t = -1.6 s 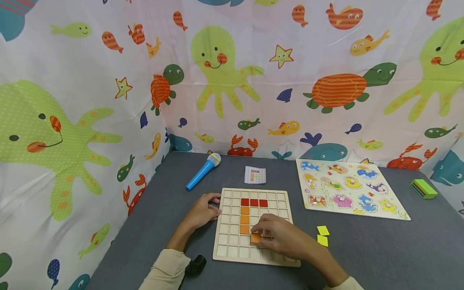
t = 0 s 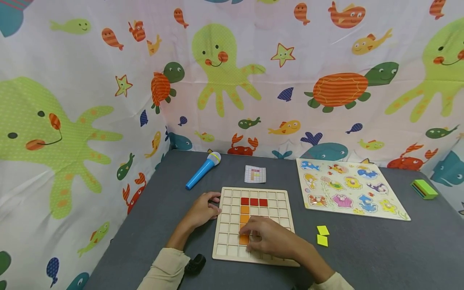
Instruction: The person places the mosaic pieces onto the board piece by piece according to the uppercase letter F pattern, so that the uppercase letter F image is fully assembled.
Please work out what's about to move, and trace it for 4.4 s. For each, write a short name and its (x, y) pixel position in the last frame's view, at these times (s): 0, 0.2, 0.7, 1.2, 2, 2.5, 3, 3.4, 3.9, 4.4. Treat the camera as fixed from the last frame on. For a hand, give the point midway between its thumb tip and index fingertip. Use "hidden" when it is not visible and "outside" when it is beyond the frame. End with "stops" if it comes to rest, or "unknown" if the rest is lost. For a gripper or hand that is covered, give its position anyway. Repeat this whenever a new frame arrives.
right hand: (243, 241) (245, 240) (262, 233) (281, 233) (302, 230) (314, 226) (321, 226) (320, 228) (321, 229) (314, 226)

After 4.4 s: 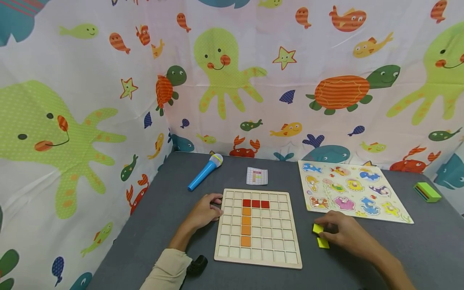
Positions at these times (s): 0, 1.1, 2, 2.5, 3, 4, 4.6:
yellow square mosaic tile: (318, 230) (279, 225) (261, 223) (257, 220) stops
right hand: (315, 228) (277, 225) (261, 223) (256, 220) (256, 221) (265, 221) (287, 224)

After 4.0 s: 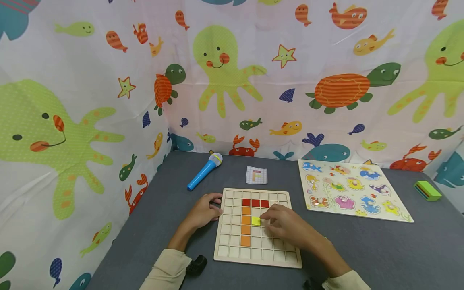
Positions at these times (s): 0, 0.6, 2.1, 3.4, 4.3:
yellow square mosaic tile: hidden hidden (322, 241) (310, 234) (291, 229)
right hand: (264, 221) (287, 224) (319, 239) (306, 233) (288, 229)

